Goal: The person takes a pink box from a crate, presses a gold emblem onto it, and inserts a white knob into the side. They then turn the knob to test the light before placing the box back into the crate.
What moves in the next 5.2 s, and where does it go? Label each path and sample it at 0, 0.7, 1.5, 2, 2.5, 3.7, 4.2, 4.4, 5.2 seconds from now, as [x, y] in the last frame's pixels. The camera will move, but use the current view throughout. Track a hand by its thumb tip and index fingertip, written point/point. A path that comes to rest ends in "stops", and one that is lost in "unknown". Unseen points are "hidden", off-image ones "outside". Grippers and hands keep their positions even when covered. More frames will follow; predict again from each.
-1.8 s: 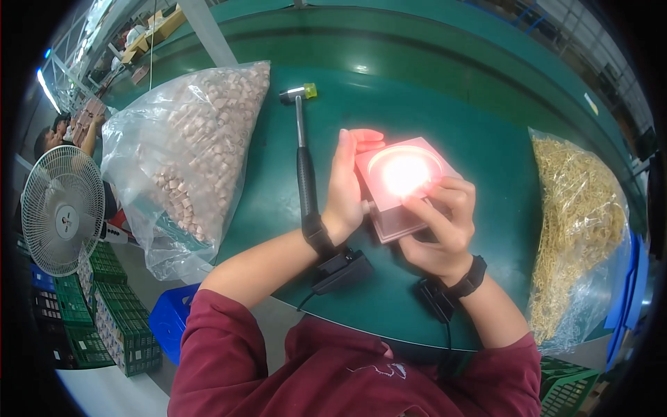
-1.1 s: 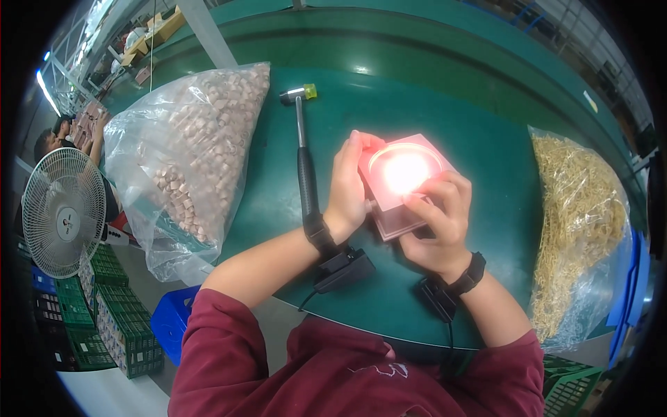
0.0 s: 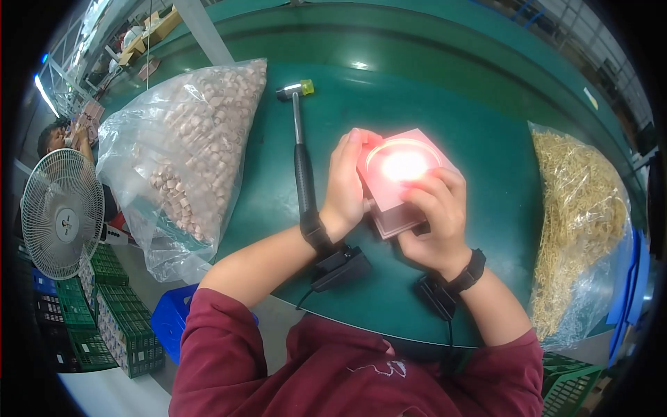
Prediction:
pink box: [403, 182] [403, 184] [422, 167] [416, 170] [420, 165] [410, 166] [414, 164] [416, 162] [426, 162]
white knob: [368, 204] [366, 206] [402, 169] [394, 177] [410, 163] [407, 166] [410, 165] [414, 161] [406, 160]
left hand: [346, 130]/[379, 143] [350, 132]/[378, 144] [405, 176]/[401, 159] [407, 184]/[394, 161] [424, 211]/[410, 149] [404, 161]/[365, 93] [411, 164]/[390, 98] [408, 171]/[395, 105] [423, 200]/[404, 148]
right hand: [411, 215]/[407, 194] [411, 215]/[406, 195] [425, 198]/[451, 165] [420, 201]/[445, 169] [421, 200]/[453, 163] [421, 199]/[451, 163] [422, 195]/[453, 166] [423, 194]/[456, 161] [423, 196]/[451, 163]

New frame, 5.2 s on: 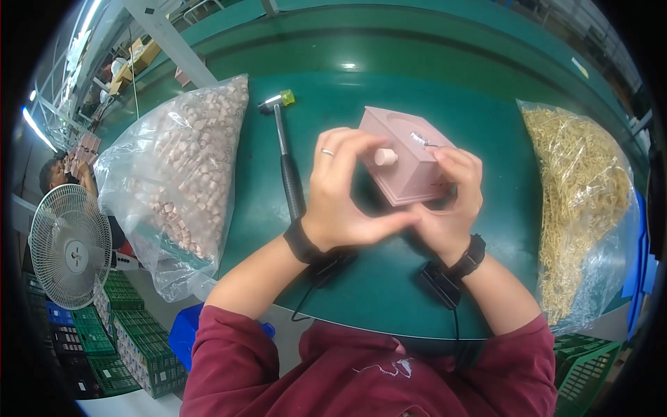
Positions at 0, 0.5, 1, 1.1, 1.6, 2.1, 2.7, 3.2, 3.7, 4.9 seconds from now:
pink box: [406, 156] [401, 157] [391, 174] [391, 174] [387, 173] [387, 171] [390, 171] [381, 170] [443, 173] outside
white knob: [385, 157] [385, 165] [376, 176] [378, 176] [375, 177] [378, 174] [382, 171] [369, 173] hidden hidden
left hand: [408, 195]/[380, 145] [408, 207]/[385, 151] [383, 183]/[382, 138] [381, 184]/[381, 147] [372, 173]/[375, 125] [371, 168]/[372, 104] [380, 172]/[379, 128] [377, 198]/[377, 127] [447, 251]/[461, 206] [489, 260]/[505, 236]
right hand: [411, 190]/[432, 154] [406, 194]/[431, 155] [402, 199]/[421, 160] [400, 196]/[424, 157] [401, 196]/[420, 158] [398, 195]/[425, 154] [401, 195]/[427, 154] [398, 194]/[422, 153] [485, 187]/[474, 134] outside

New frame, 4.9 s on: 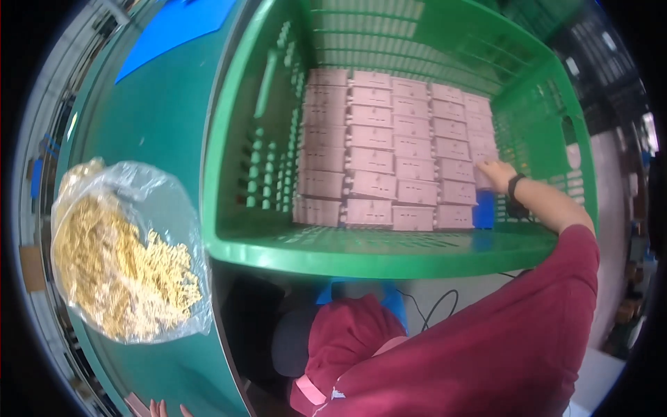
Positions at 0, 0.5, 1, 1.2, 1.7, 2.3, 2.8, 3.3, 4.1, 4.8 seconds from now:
pink box: hidden hidden [128, 386] [122, 385] outside [189, 415] [192, 402] stops
left hand: [180, 407]/[163, 406] [173, 410]/[161, 410] [140, 390]/[134, 410] [131, 386]/[121, 402] outside outside outside outside outside outside
right hand: [490, 186]/[480, 165] [448, 91]/[447, 79] unknown

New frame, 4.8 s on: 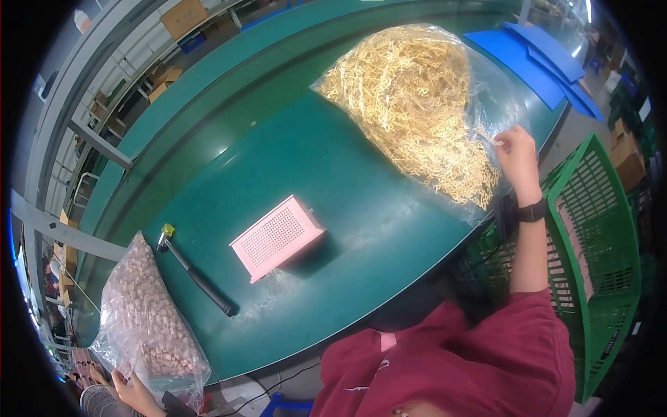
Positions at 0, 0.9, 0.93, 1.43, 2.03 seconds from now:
pink box: [276, 239] [307, 224] [306, 225] [314, 227] [313, 229]
gold "Bless" emblem: [487, 137] [276, 240] stops
left hand: [125, 370]/[114, 367] [239, 237]/[240, 221] [244, 240]/[246, 222] [260, 248]/[260, 228] [267, 251]/[262, 231]
right hand: [495, 146]/[499, 140] [306, 223]/[287, 228] [306, 225]/[287, 229] [305, 230]/[284, 233] [311, 235]/[286, 231]

